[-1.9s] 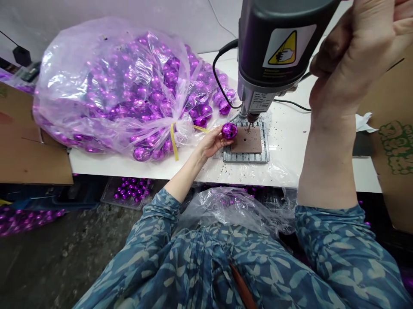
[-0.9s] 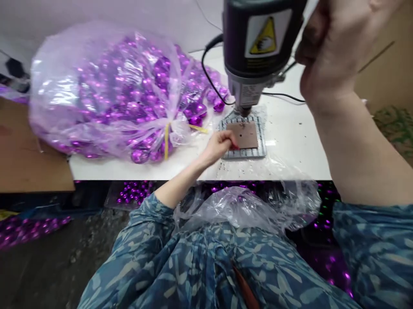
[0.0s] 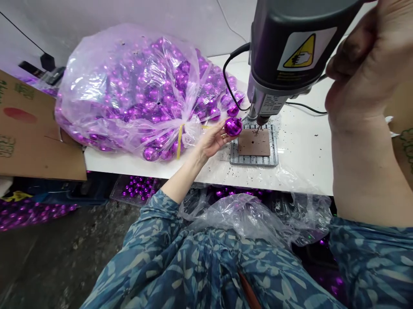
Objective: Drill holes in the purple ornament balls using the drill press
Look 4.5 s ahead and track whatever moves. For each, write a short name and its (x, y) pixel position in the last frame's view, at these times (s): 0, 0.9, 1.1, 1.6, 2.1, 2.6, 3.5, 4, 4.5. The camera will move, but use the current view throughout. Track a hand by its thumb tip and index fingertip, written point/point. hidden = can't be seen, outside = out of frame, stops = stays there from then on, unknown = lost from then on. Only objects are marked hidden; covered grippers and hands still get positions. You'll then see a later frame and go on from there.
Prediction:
drill press feed lever: (325, 76) (324, 78) (324, 78) (322, 82) (312, 96) (310, 100) (319, 85) stops
purple ornament ball: (233, 127) (251, 135) (255, 138) (256, 138) (256, 138) (256, 139) hidden hidden hidden
purple ornament ball: hidden (215, 114) (215, 114) (215, 114) (215, 114) (215, 114) (215, 114) (214, 113) (233, 127)
left hand: (227, 121)/(232, 120) (253, 141)/(249, 129) (256, 146)/(255, 132) stops
right hand: outside outside/(368, 5) outside/(366, 10) outside/(363, 17) (374, 68)/(338, 85) (349, 111)/(327, 111) outside/(354, 29) outside/(356, 28) outside/(356, 32)

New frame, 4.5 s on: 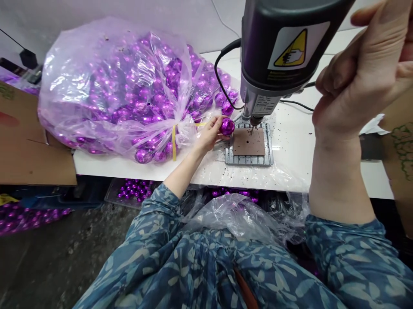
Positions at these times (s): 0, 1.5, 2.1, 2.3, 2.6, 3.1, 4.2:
drill press feed lever: (313, 84) (311, 86) (307, 94) (304, 96) (303, 99) (302, 99) (311, 84)
purple ornament ball: (227, 127) (250, 137) (250, 138) (250, 138) (250, 138) (250, 138) hidden
left hand: (224, 116)/(227, 118) (253, 146)/(249, 130) (253, 147)/(250, 131) (253, 147)/(250, 131) (253, 147)/(249, 131) (253, 147)/(249, 131) (217, 113)/(215, 106)
right hand: outside/(350, 26) outside/(351, 29) (372, 52)/(336, 67) (367, 74)/(331, 80) (355, 101)/(324, 104) (346, 102)/(318, 102) outside/(351, 26)

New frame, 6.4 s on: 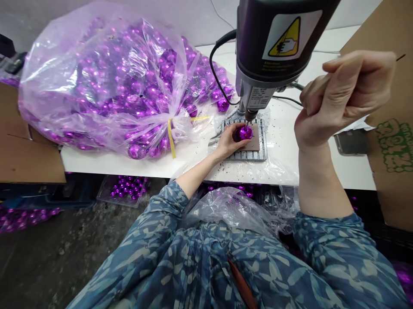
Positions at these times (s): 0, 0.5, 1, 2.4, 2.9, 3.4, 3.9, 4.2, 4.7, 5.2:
drill press feed lever: (299, 87) (296, 92) (297, 90) (306, 75) (305, 77) (306, 78) (300, 84) (298, 88) (300, 85) (308, 71)
purple ornament ball: (223, 104) (223, 104) (223, 104) (220, 110) (239, 127) (245, 133) (245, 132) (246, 132) (245, 133) (243, 136)
left hand: (250, 141)/(245, 126) (250, 141)/(244, 126) (250, 140)/(244, 126) (223, 107)/(218, 101) (241, 132)/(233, 122) (248, 142)/(242, 128) (249, 139)/(242, 127) (249, 139)/(242, 128) (249, 139)/(241, 128) (247, 144)/(239, 133)
right hand: (353, 61)/(320, 72) (337, 99)/(316, 99) (349, 74)/(318, 80) outside/(349, 14) outside/(338, 23) outside/(343, 23) (371, 33)/(328, 53) (358, 65)/(322, 75) (363, 41)/(327, 55) outside

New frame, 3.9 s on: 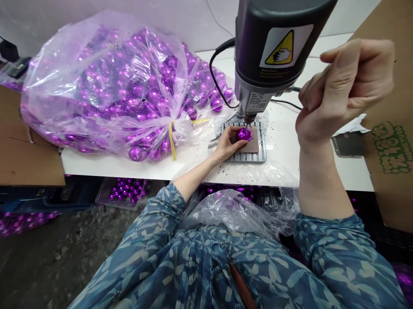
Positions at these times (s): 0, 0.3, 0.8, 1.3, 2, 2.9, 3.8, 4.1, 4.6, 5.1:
drill press feed lever: (296, 89) (294, 93) (296, 90) (303, 77) (304, 75) (306, 72) (304, 77) (303, 78) (304, 78) (296, 89)
purple ornament ball: (216, 104) (216, 104) (216, 104) (216, 104) (216, 104) (218, 101) (237, 128) (242, 131) (246, 136) (245, 135)
right hand: (358, 44)/(322, 61) (349, 72)/(316, 81) (352, 51)/(320, 63) outside/(333, 7) outside unknown

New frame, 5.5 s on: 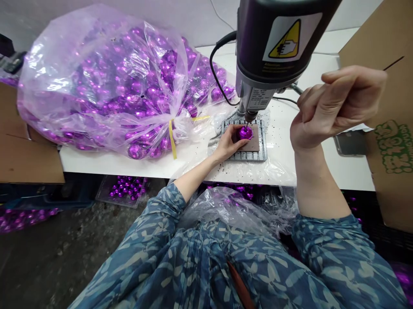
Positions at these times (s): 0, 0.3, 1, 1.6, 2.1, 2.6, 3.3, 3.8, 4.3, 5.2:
drill press feed lever: (297, 89) (297, 92) (305, 74) (308, 72) (308, 73) (306, 75) (306, 78) (306, 78) (299, 86) (296, 92)
purple ornament ball: (245, 133) (245, 133) (240, 154) hidden hidden hidden hidden hidden hidden hidden
purple ornament ball: (217, 95) (217, 95) (217, 95) (214, 100) (217, 102) (225, 130) (239, 131) (245, 133) stops
left hand: (248, 140)/(243, 127) (249, 140)/(243, 127) (246, 163)/(244, 152) (215, 109)/(220, 101) (220, 99)/(219, 95) (225, 125)/(225, 123) (243, 133)/(236, 126) (251, 140)/(243, 128) stops
right hand: (348, 78)/(317, 83) (335, 102)/(311, 99) outside outside/(343, 6) outside/(336, 13) outside/(345, 10) outside/(337, 13) outside/(339, 19) (355, 57)/(322, 66) (330, 105)/(306, 101)

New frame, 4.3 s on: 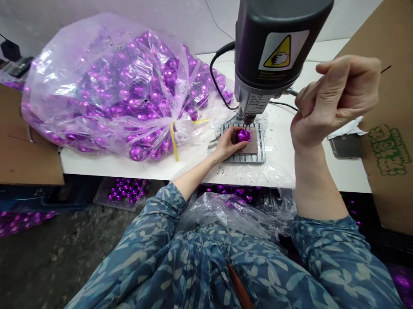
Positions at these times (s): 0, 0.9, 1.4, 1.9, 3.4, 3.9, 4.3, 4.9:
drill press feed lever: (293, 93) (291, 98) (299, 84) (297, 83) (298, 86) (299, 86) (298, 86) (294, 91)
purple ornament ball: hidden hidden hidden hidden (230, 129) (234, 129) (242, 134) (244, 136)
left hand: (249, 143)/(242, 131) (249, 143)/(243, 131) (248, 146)/(239, 136) (220, 143)/(225, 142) (233, 127)/(230, 124) (237, 130)/(233, 121) (246, 142)/(240, 127) (247, 146)/(242, 130)
right hand: (341, 68)/(314, 74) (322, 110)/(301, 107) outside/(328, 29) outside/(335, 25) outside/(328, 34) (380, 1)/(329, 34) (382, 4)/(331, 31) (356, 42)/(320, 59)

